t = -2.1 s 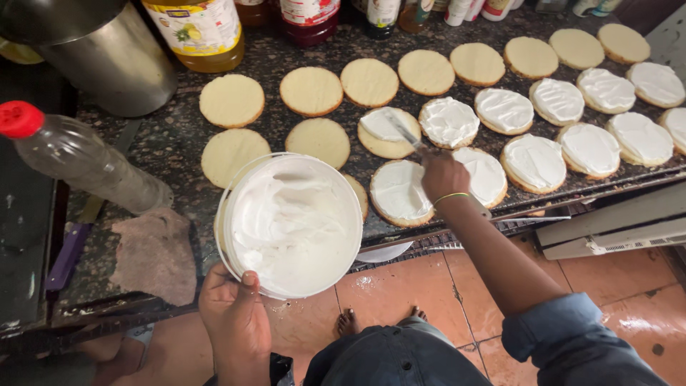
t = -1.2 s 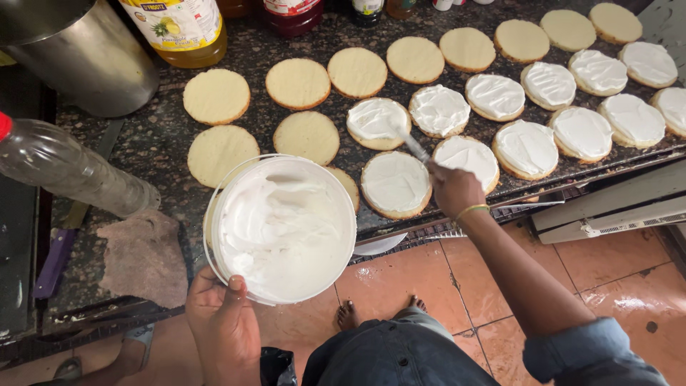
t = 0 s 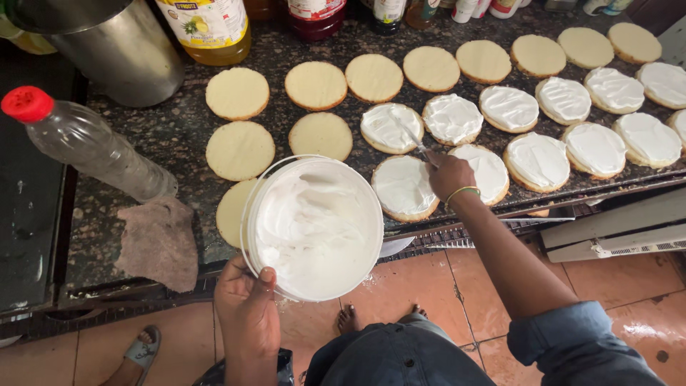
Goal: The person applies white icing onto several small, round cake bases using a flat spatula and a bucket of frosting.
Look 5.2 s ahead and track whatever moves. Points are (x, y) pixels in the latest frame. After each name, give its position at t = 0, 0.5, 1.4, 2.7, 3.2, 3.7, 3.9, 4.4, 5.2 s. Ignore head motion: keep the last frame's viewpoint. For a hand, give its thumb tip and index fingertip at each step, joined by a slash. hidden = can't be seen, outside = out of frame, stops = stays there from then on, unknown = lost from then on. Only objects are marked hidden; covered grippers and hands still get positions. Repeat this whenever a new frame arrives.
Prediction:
white plastic frosting bucket: (314, 228) (312, 229) (313, 224) (320, 184) (329, 202) (304, 188) (321, 198) (289, 248) (307, 251)
flat icing spatula: (431, 159) (456, 161) (432, 189) (416, 240) (399, 236) (415, 268) (400, 242) (419, 265) (386, 270)
left hand: (271, 269)/(264, 255) (269, 271)/(261, 257) (271, 261)/(263, 248) (321, 253)/(297, 238) (329, 261)/(305, 244) (312, 240)/(288, 234) (332, 252)/(309, 247) (306, 302)/(282, 298) (328, 303)/(306, 297)
right hand: (428, 167)/(426, 153) (456, 174)/(452, 156) (433, 195)/(427, 177) (441, 253)/(398, 232) (423, 243)/(388, 230) (422, 283)/(403, 282) (395, 255)/(387, 231) (436, 270)/(422, 255) (407, 273)/(381, 263)

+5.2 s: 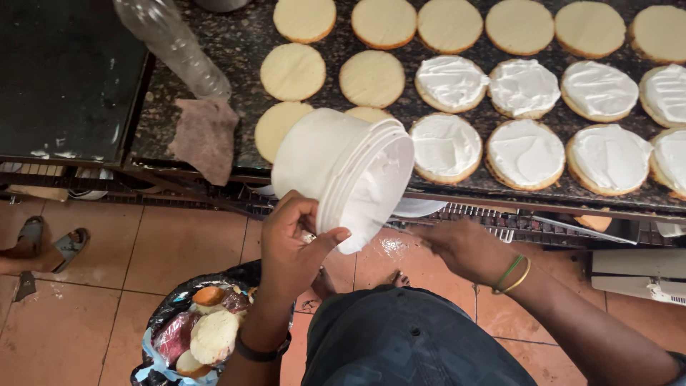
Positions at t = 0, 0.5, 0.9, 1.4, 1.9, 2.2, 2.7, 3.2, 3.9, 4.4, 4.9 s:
white plastic frosting bucket: (343, 177) (286, 122) (247, 145) (249, 148) (257, 155) (261, 155) (269, 157) (332, 155) (277, 125) (277, 140) (295, 151)
flat icing spatula: (413, 228) (419, 222) (427, 184) (419, 185) (427, 172) (412, 181) (419, 175) (418, 191) (381, 230) (415, 200) (393, 199)
left hand: (347, 231)/(329, 218) (280, 170)/(259, 156) (218, 190)/(205, 182) (219, 191)/(207, 183) (223, 198)/(211, 187) (224, 200)/(214, 191) (237, 202)/(225, 186) (328, 214)/(311, 195) (267, 181)/(254, 174) (287, 190)/(269, 181) (306, 207)/(285, 196)
right hand: (432, 238)/(410, 220) (424, 238)/(405, 234) (431, 195)/(420, 174) (418, 199)/(411, 180) (434, 186)/(423, 166) (411, 188)/(398, 169) (421, 192)/(417, 172) (430, 204)/(393, 180) (384, 244)/(363, 224) (423, 219)/(409, 198) (396, 210)/(379, 187)

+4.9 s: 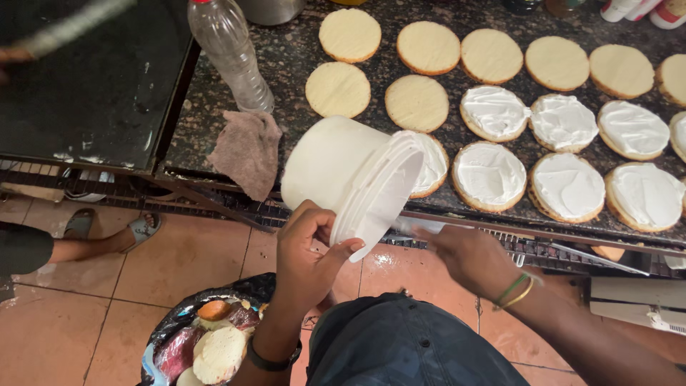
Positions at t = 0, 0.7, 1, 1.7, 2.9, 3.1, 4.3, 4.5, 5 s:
white plastic frosting bucket: (352, 184) (355, 187) (314, 175) (241, 159) (255, 181) (278, 191) (302, 219) (297, 218) (305, 221)
flat icing spatula: (434, 229) (402, 261) (408, 278) (376, 228) (456, 174) (477, 140) (460, 138) (470, 139) (472, 132)
left hand: (363, 242)/(339, 230) (363, 251)/(340, 238) (311, 229)/(294, 221) (244, 208)/(227, 202) (226, 220)/(216, 208) (240, 223)/(233, 213) (258, 240)/(256, 230) stops
right hand: (438, 241)/(421, 217) (415, 267)/(396, 251) (414, 281)/(399, 287) (380, 247)/(376, 225) (457, 195)/(454, 184) (472, 158)/(475, 135) (458, 143)/(453, 127) (469, 145)/(469, 131) (473, 142)/(469, 129)

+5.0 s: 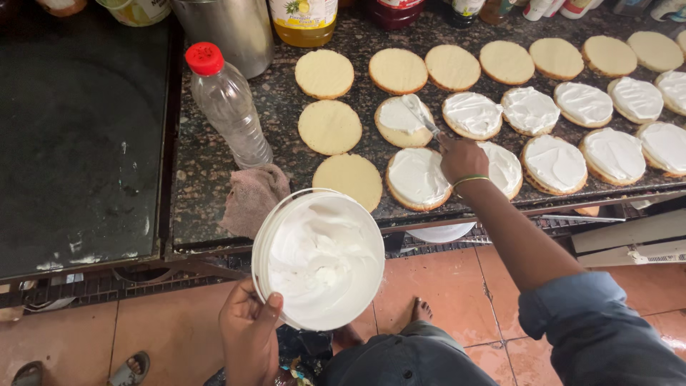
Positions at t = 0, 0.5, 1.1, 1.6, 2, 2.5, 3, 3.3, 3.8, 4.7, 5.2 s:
white plastic frosting bucket: (318, 258) (321, 261) (322, 263) (322, 263) (326, 263) (311, 243) (295, 255) (300, 238) (283, 230) (260, 251) (262, 243)
flat icing spatula: (442, 137) (438, 164) (456, 172) (429, 149) (444, 173) (430, 233) (376, 245) (370, 291) (372, 263) (391, 226) (362, 270)
left hand: (280, 295)/(273, 282) (281, 294)/(275, 281) (279, 296)/(274, 281) (282, 298)/(276, 283) (288, 296)/(282, 283) (302, 291)/(284, 269) (306, 312)/(286, 293) (318, 297)/(294, 284) (293, 299)/(271, 287) (289, 302)/(262, 294) (288, 300)/(265, 295)
right hand: (445, 145)/(438, 135) (440, 171)/(435, 159) (456, 182)/(451, 167) (426, 151)/(423, 141) (448, 188)/(441, 170) (438, 246)/(420, 220) (396, 258)/(362, 244) (385, 294)/(357, 279) (379, 286)/(363, 266) (397, 231)/(360, 222) (379, 282)/(352, 269)

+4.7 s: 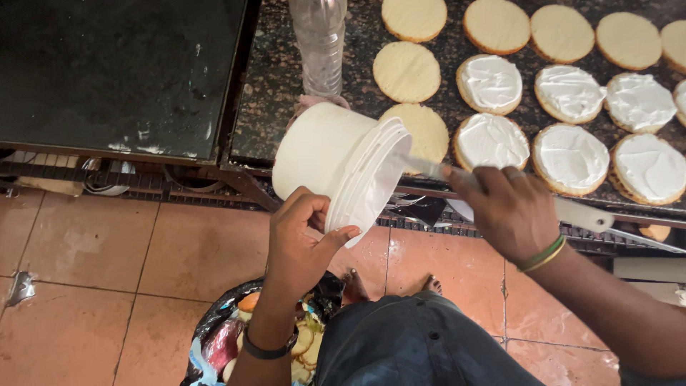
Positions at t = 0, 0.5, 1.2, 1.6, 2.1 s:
white plastic frosting bucket: (341, 172) (345, 165) (355, 179) (325, 150) (291, 192)
flat icing spatula: (477, 184) (420, 224) (425, 228) (433, 252) (432, 175)
left hand: (357, 230)/(333, 215) (356, 227)/(335, 216) (364, 240)/(340, 223) (324, 206)/(303, 194) (274, 233)/(258, 224)
right hand: (480, 192)/(445, 172) (434, 240)/(410, 221) (444, 239)/(416, 220) (439, 257)/(414, 253) (433, 187)/(422, 164)

